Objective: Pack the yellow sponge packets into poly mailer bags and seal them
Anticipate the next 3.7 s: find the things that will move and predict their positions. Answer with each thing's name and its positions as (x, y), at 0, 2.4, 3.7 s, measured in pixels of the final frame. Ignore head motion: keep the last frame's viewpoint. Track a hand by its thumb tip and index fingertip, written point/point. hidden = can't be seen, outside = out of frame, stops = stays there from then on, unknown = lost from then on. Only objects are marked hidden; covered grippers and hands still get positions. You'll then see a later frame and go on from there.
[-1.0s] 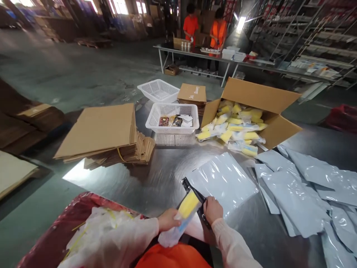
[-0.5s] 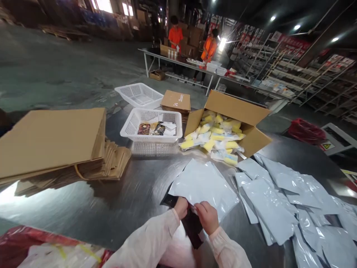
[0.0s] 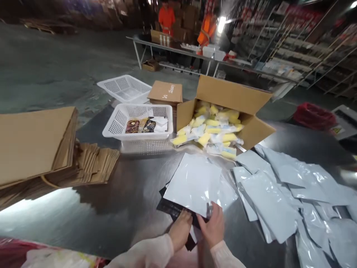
gray poly mailer bag: (192, 186) (198, 191) (211, 185)
left hand: (194, 223)/(199, 224) (179, 186)/(173, 190) (197, 174)/(194, 177)
right hand: (200, 210)/(210, 201) (215, 204)/(214, 208) (232, 184)/(230, 184)

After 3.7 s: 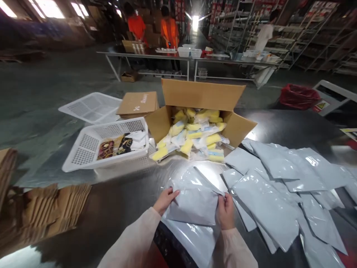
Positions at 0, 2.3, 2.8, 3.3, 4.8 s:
yellow sponge packet: (164, 152) (163, 237) hidden hidden hidden
gray poly mailer bag: (193, 204) (272, 180) stops
gray poly mailer bag: hidden (191, 204) (174, 209) (175, 211) (180, 226)
left hand: (180, 190)/(179, 192) outside/(154, 243) unknown
right hand: (220, 195)/(219, 193) (187, 230)/(186, 228) (177, 239)/(174, 234) (193, 258)/(201, 249) unknown

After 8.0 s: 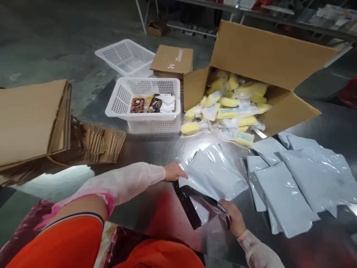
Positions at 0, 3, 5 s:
yellow sponge packet: (238, 138) (238, 138) (173, 206)
gray poly mailer bag: (211, 179) outside outside
pile of sealed gray mailers: (298, 182) (333, 200) outside
left hand: (181, 178)/(186, 181) (177, 169)/(177, 166) (173, 210)/(175, 196)
right hand: (225, 210)/(218, 203) outside (198, 197)/(197, 195)

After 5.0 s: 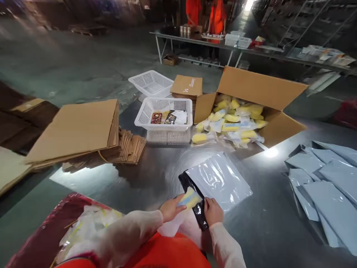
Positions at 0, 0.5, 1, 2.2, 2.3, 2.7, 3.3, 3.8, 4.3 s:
yellow sponge packet: (184, 205) (204, 200) hidden hidden hidden hidden hidden hidden hidden
gray poly mailer bag: (216, 184) (216, 183) (216, 183) (215, 188) (215, 188) (215, 187) (213, 193) (220, 193) (227, 191)
left hand: (185, 208)/(186, 196) (209, 189)/(209, 193) (215, 201)/(216, 202) (209, 222)/(212, 222) (209, 220)/(209, 224) (209, 214)/(210, 218) (182, 172)/(187, 171) (198, 178)/(194, 184) (218, 185)/(221, 174)
right hand: (206, 199)/(205, 199) (213, 200)/(209, 192) (214, 210)/(224, 204) (211, 223)/(210, 221) (211, 223)/(214, 223) (222, 221)/(224, 215) (230, 219)/(224, 213) (235, 207)/(233, 211) (237, 200)/(248, 198)

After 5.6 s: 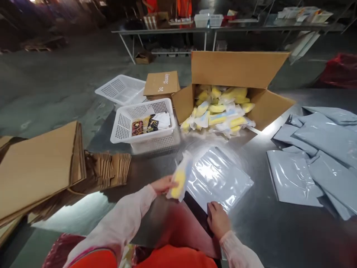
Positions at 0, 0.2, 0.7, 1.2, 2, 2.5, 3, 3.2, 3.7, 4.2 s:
yellow sponge packet: (180, 179) (176, 220) (200, 210) hidden hidden hidden hidden hidden hidden hidden
gray poly mailer bag: (216, 181) (214, 184) (213, 185) (211, 184) (222, 187) (212, 185) (212, 189) (212, 190) (218, 190) (219, 184)
left hand: (178, 195)/(181, 192) (174, 224)/(180, 218) (202, 202)/(202, 206) (208, 219)/(208, 224) (225, 225)/(227, 227) (214, 214)/(214, 217) unknown
right hand: (211, 216)/(206, 206) (211, 217)/(206, 207) (212, 208)/(208, 201) (218, 214)/(226, 205) (224, 230)/(220, 232) (236, 210)/(236, 203) (234, 214)/(227, 214) (231, 215)/(225, 208) (238, 219)/(233, 211) (241, 201)/(244, 213)

